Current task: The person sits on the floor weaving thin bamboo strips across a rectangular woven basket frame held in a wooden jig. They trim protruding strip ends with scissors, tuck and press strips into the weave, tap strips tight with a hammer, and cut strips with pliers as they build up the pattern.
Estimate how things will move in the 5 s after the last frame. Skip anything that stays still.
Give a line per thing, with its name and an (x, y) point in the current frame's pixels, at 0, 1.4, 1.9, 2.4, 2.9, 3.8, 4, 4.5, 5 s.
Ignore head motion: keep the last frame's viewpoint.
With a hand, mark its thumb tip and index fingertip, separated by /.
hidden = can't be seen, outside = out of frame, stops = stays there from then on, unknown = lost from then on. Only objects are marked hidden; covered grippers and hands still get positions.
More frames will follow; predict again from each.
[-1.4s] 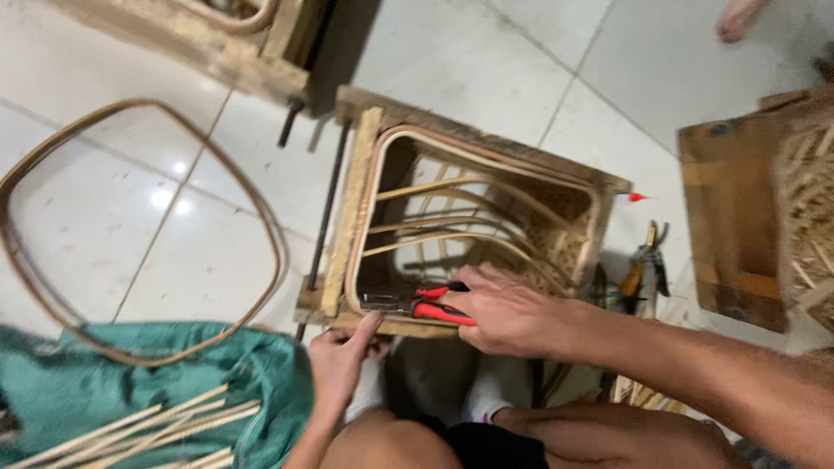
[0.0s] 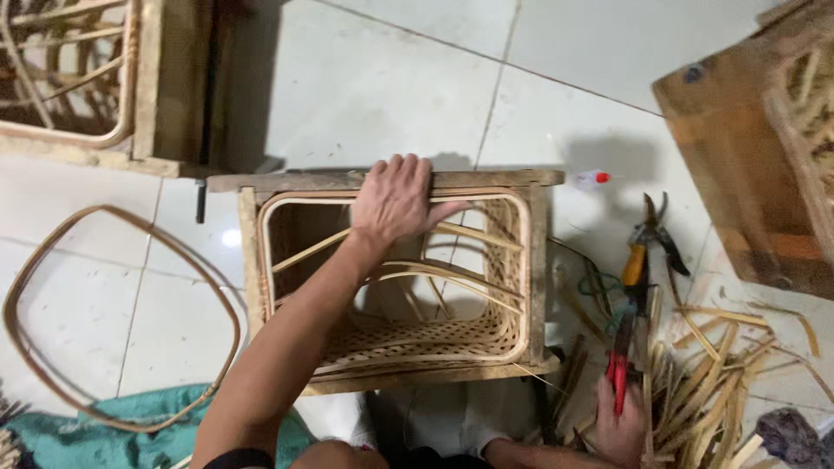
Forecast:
wooden jig with woven basket: (394, 280) (376, 284) (374, 267) (373, 253) (385, 279) (372, 291) (387, 298) (392, 296) (345, 278)
red-handled pliers: (622, 349) hidden (590, 399) (590, 399) (590, 399) (590, 399) (590, 399) (590, 399) hidden
thin curved bamboo strip: (580, 258) (580, 258) (580, 258) (580, 258) (580, 258) (580, 258) (580, 258) (557, 273) (523, 295)
left hand: (462, 211)/(411, 175) (425, 361)/(439, 319) unknown
right hand: (602, 376)/(598, 379) (566, 397)/(561, 387) (503, 418)/(495, 398) (523, 455)/(506, 415) (597, 276)/(601, 257) (708, 316)/(704, 306) (696, 317)/(694, 309) (586, 246)/(583, 241) (518, 268)/(526, 236)

